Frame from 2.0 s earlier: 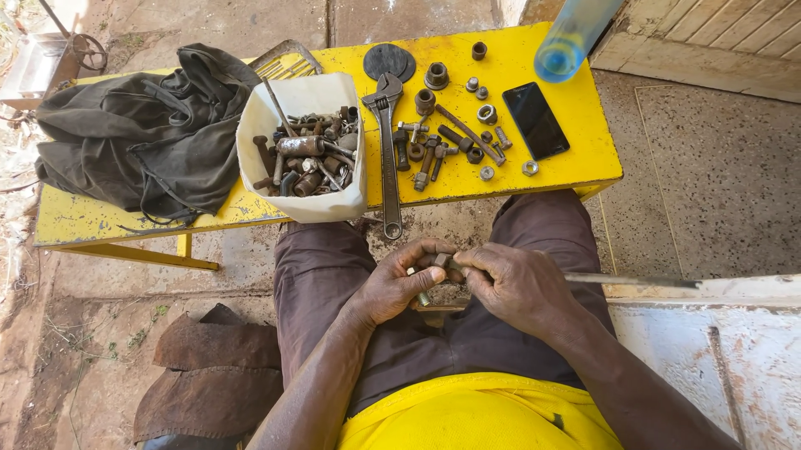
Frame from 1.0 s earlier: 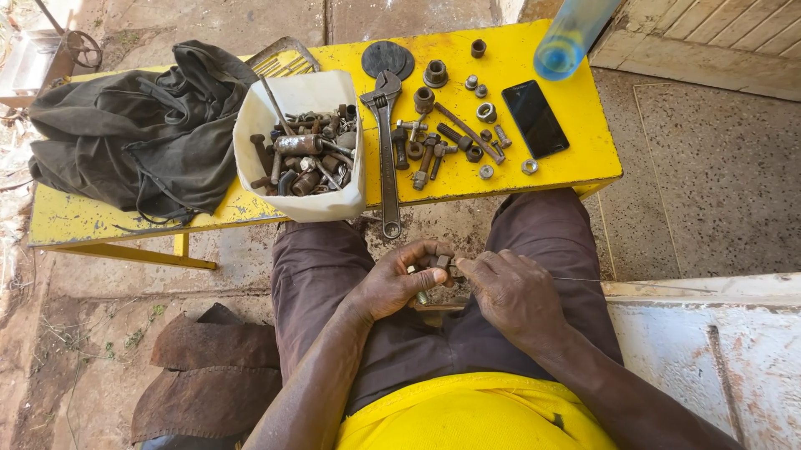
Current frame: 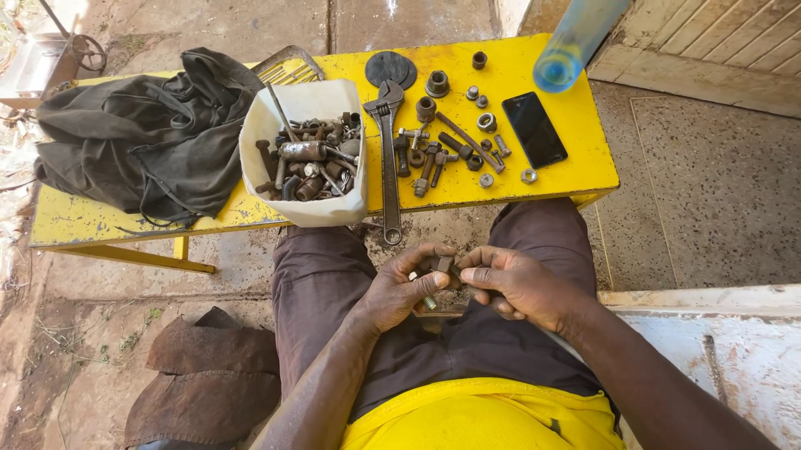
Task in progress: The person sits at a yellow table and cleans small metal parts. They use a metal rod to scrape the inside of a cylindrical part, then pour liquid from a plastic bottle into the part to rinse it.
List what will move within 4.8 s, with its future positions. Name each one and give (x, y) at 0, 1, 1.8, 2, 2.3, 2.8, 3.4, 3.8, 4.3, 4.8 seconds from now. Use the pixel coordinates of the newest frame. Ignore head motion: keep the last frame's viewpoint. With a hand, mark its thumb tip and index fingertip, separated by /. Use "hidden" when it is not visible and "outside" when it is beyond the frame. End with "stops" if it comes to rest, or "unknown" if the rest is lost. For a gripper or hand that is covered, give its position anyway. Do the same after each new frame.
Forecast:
thin hacksaw blade: (544, 333) (558, 310) (579, 265) (572, 262) (566, 256) (558, 277) (499, 288) (517, 280) (526, 282) (536, 284)
shiny silver bolt: (424, 294) (413, 292) (415, 302) (416, 307) (415, 303) (424, 312) (422, 296) (424, 290) (411, 284) (417, 293)
rusty hex nut: (443, 264) (426, 257) (430, 270) (431, 274) (431, 273) (441, 275) (442, 265) (437, 259) (420, 258) (432, 261)
left hand: (447, 277)/(451, 253) (411, 243)/(446, 268) (427, 249)/(430, 282) (437, 247)/(433, 282) (436, 251)/(432, 283) (444, 260)/(439, 298) (432, 256)/(449, 265) (432, 259)/(440, 258) (410, 239)/(430, 253) (422, 242)/(441, 266)
right hand: (464, 273)/(463, 270) (475, 262)/(466, 250) (450, 274)/(451, 276) (452, 279)/(455, 282) (450, 277)/(454, 279) (452, 282)/(466, 298) (475, 277)/(460, 279) (462, 269)/(450, 260) (449, 277)/(443, 262) (439, 272)/(432, 242)

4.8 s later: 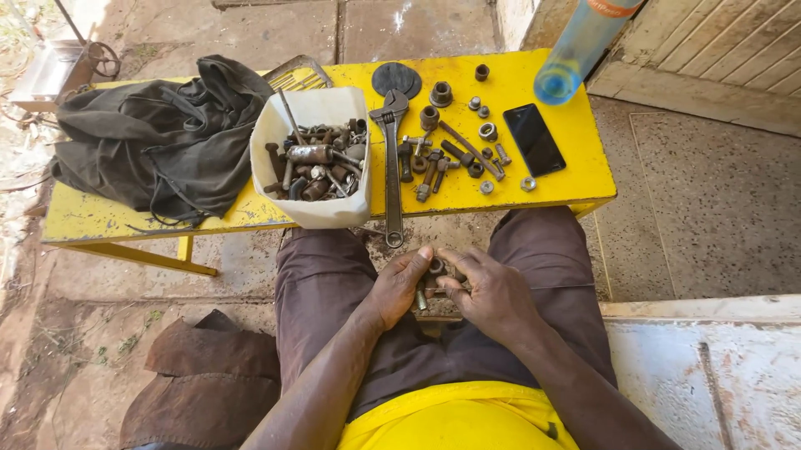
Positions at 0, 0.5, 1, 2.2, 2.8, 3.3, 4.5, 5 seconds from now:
thin hacksaw blade: (538, 286) (545, 286) (542, 284) (587, 178) (582, 161) (579, 174) stops
shiny silver bolt: (421, 296) (418, 287) (420, 291) (418, 289) (418, 274) (428, 292) hidden (423, 258)
left hand: (427, 246)/(445, 270) (422, 240)/(433, 256) (434, 254)/(434, 267) (430, 254)/(429, 260) (409, 243)/(433, 239) (430, 258)/(439, 249) (451, 270)/(437, 274) (419, 264)/(427, 240)
right hand: (443, 275)/(436, 245) (447, 273)/(444, 248) (445, 275)/(435, 250) (582, 218)/(574, 189) (574, 219)/(558, 199) (437, 271)/(431, 249) (457, 253)/(448, 248) (461, 259)/(451, 244)

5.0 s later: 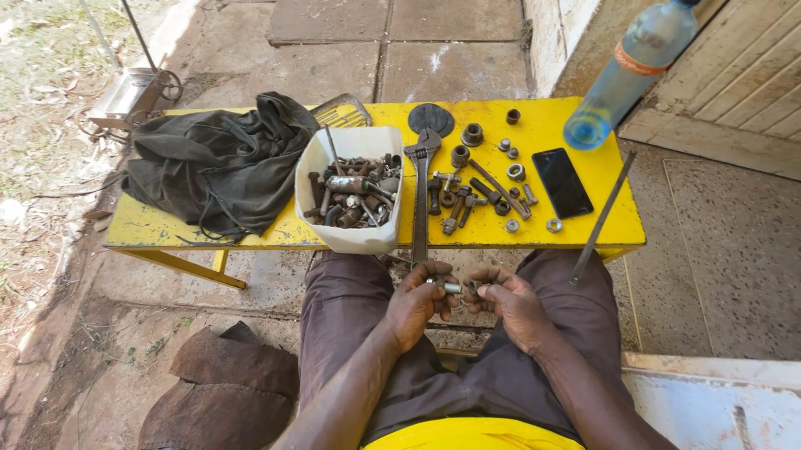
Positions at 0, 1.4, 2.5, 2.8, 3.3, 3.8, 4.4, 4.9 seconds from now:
shiny silver bolt: (444, 288) (443, 295) hidden hidden (417, 313) (433, 323) stops
rusty threaded cylindrical stud: hidden hidden hidden (358, 203) (442, 272) (456, 286) stops
left hand: (441, 293)/(450, 270) (447, 283)/(452, 278) (342, 214)/(349, 212) (363, 202)/(367, 202) (428, 276)/(439, 261) (441, 287)/(453, 277) (446, 295)/(457, 275) (450, 295)/(459, 276)

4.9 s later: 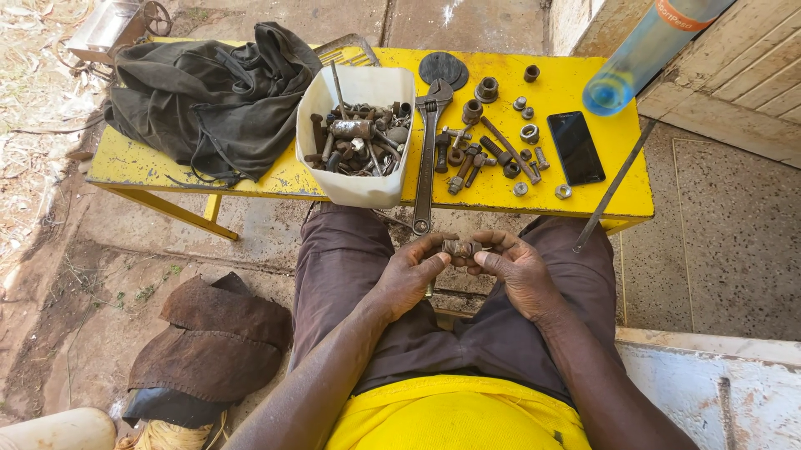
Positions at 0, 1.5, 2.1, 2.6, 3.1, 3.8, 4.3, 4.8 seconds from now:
shiny silver bolt: (429, 288) (424, 283) (420, 276) (422, 271) (419, 269) (415, 274) (411, 261) (423, 273)
rusty hex nut: (477, 249) (532, 132) (532, 137) stops
rusty threaded cylindrical stud: (457, 247) (442, 249) (440, 243) (437, 226) (437, 230) (423, 240) (420, 229) (431, 239)
large silver nut: (529, 132) hidden (534, 141) (456, 222) (504, 175) (489, 157) stops
dark cylindrical nut: (531, 74) (531, 74) (531, 74) (531, 74) (531, 74) (527, 77) (502, 172) (444, 238)
left hand: (451, 256)/(462, 237) (441, 250)/(454, 251) (432, 240)/(445, 238) (432, 231)/(440, 214) (427, 231)/(438, 226) (421, 241)/(427, 241) (416, 237)/(426, 221) (425, 238)/(438, 227)
right hand: (478, 256)/(475, 236) (535, 144)/(526, 124) (531, 143)/(535, 129) (454, 235)/(455, 209) (496, 188)/(509, 168) (535, 95)/(524, 66) (504, 156)/(505, 148) (454, 239)/(450, 226)

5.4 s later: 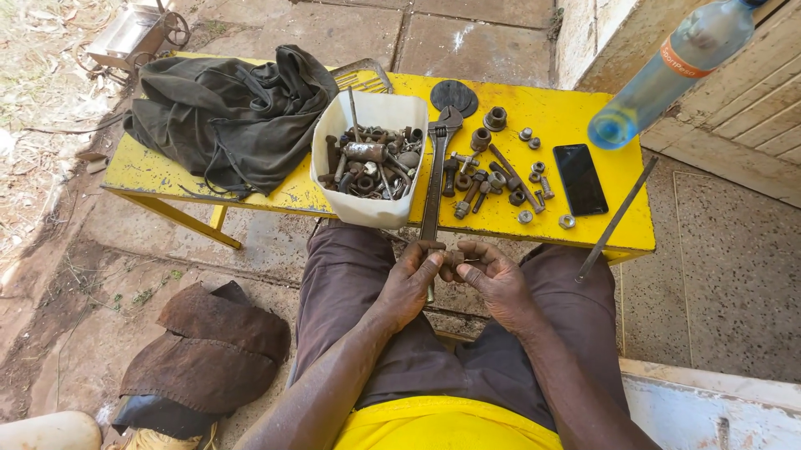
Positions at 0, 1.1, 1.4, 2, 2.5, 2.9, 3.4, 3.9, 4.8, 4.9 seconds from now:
left hand: (438, 250)/(449, 244) (435, 253)/(445, 250) (435, 254)/(444, 250) (432, 253)/(443, 249) (434, 251)/(445, 248) (436, 254)/(445, 249) (433, 253)/(443, 249) (434, 253)/(444, 248) (453, 266)/(455, 246) (451, 264)/(453, 244)
right hand: (463, 265)/(460, 245) (464, 265)/(457, 249) (465, 263)/(457, 250) (464, 263)/(462, 242) (465, 264)/(458, 246) (467, 262)/(459, 247) (465, 262)/(458, 246) (465, 263)/(459, 248) (470, 259)/(454, 264) (469, 260)/(451, 267)

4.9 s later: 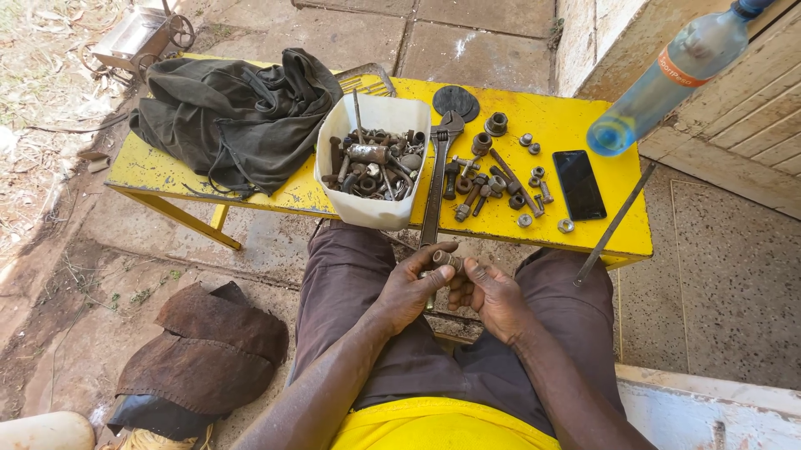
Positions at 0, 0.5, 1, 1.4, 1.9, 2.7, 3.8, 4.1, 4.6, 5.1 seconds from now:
rusty threaded cylindrical stud: (444, 259) (443, 265) (452, 272) (453, 275) (452, 281) (452, 282) (459, 283) (454, 279) (455, 281) (434, 250)
dark cylindrical nut: (461, 265) (476, 254) (469, 270) (469, 274) (470, 282) (472, 283) (476, 285) (469, 281) (471, 287) (446, 246)
left hand: (452, 265)/(454, 245) (457, 271)/(449, 261) (458, 274)/(450, 262) (456, 278)/(451, 268) (457, 280)/(453, 274) (459, 281)/(455, 276) (460, 282)/(459, 277) (460, 284)/(458, 272) (463, 280)/(460, 276) (433, 253)/(444, 259)
right hand: (469, 262)/(452, 269) (480, 261)/(476, 242) (474, 274)/(466, 255) (475, 275)/(464, 262) (477, 271)/(465, 284) (482, 261)/(472, 299) (485, 256)/(475, 311) (475, 264)/(468, 303) (476, 269)/(467, 300) (449, 291)/(452, 293)

